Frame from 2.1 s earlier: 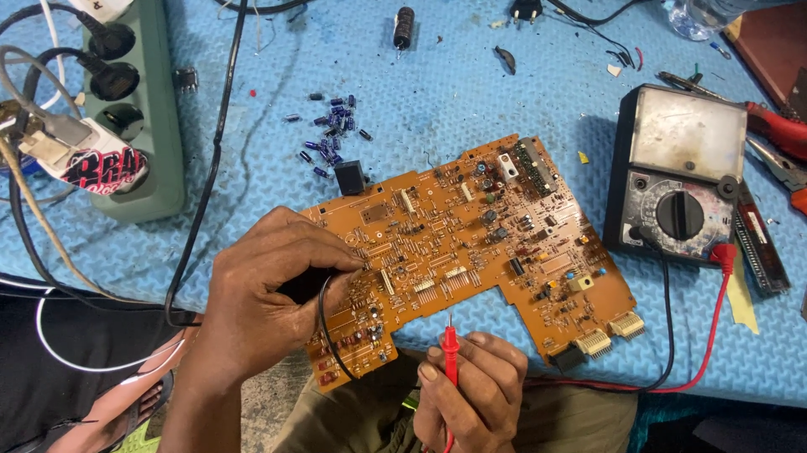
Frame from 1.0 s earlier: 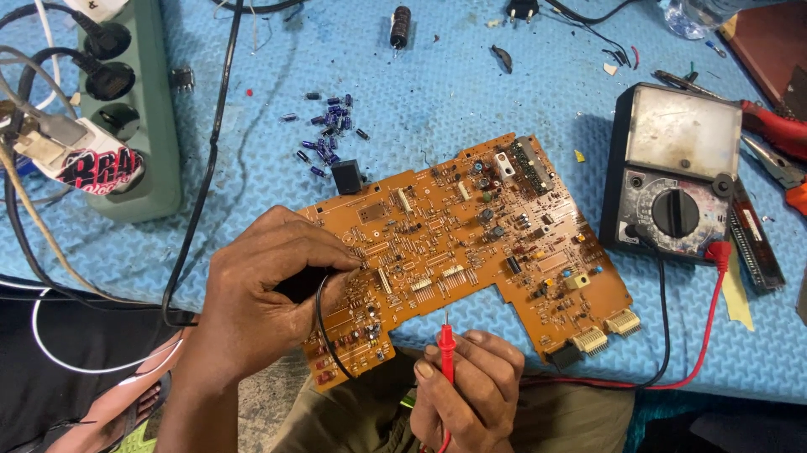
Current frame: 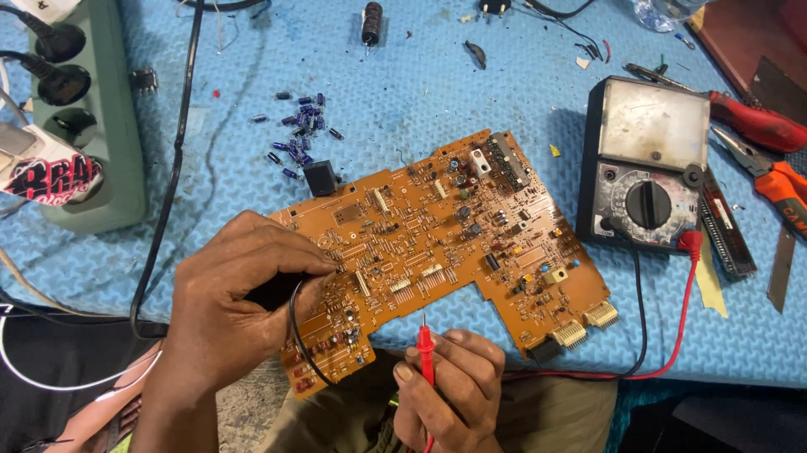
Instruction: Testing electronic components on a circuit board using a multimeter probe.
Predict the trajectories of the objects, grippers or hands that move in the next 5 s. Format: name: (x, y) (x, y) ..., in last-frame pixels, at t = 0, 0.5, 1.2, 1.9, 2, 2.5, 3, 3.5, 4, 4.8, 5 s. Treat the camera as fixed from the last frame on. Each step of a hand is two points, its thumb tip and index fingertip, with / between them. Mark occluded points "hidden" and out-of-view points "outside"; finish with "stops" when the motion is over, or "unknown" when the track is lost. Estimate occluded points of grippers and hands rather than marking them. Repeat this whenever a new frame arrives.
red multimeter probe: (426, 356) (439, 351) (424, 342) (432, 338) (432, 336) (432, 336) (432, 333) (423, 336) stops
right hand: (404, 375)/(399, 371) (420, 379)/(423, 365) (419, 372)/(429, 348) (426, 369)/(437, 348) (424, 367)/(435, 346) (426, 367)/(437, 346) (424, 363)/(435, 342) (417, 365)/(427, 347) (412, 360)/(422, 342) stops

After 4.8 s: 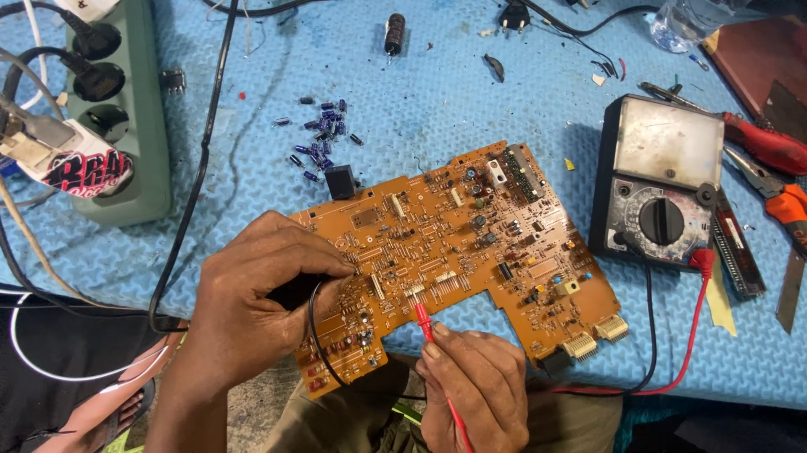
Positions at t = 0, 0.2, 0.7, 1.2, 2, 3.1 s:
red multimeter probe: (429, 335) (430, 335) (428, 333) (429, 332) (428, 336) (419, 421)
left hand: (351, 278)/(349, 275) (351, 278)/(350, 276) (354, 277)/(352, 274) (352, 277)/(352, 273) (351, 274)/(352, 271) outside
right hand: (421, 367)/(427, 347) (421, 366)/(427, 347) (419, 358)/(425, 347) (417, 364)/(425, 344) (418, 366)/(427, 349) outside

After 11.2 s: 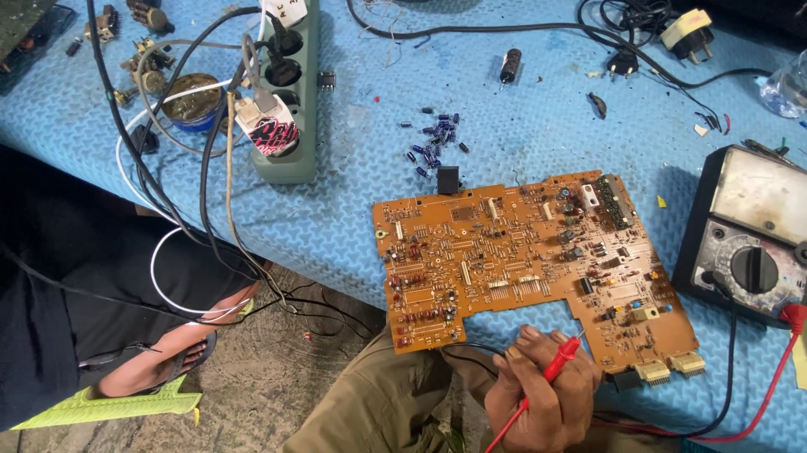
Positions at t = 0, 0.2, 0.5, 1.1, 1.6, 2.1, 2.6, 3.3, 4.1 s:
red multimeter probe: (554, 367) (550, 363) (554, 365) (550, 366) (555, 380) (535, 370) (544, 403) (540, 391) (536, 344)
black multimeter lead wire: (464, 351) (460, 345) (458, 346) (465, 346) (480, 412) (467, 409) (430, 420) (444, 427) (443, 351)
right hand: (498, 358)/(511, 355) (500, 355)/(508, 357) (502, 353)/(509, 358) (499, 357)/(508, 353) (510, 399)/(506, 385) (498, 389)/(494, 394) (478, 405)/(493, 393) (502, 414)/(496, 410) (520, 367)/(537, 350)

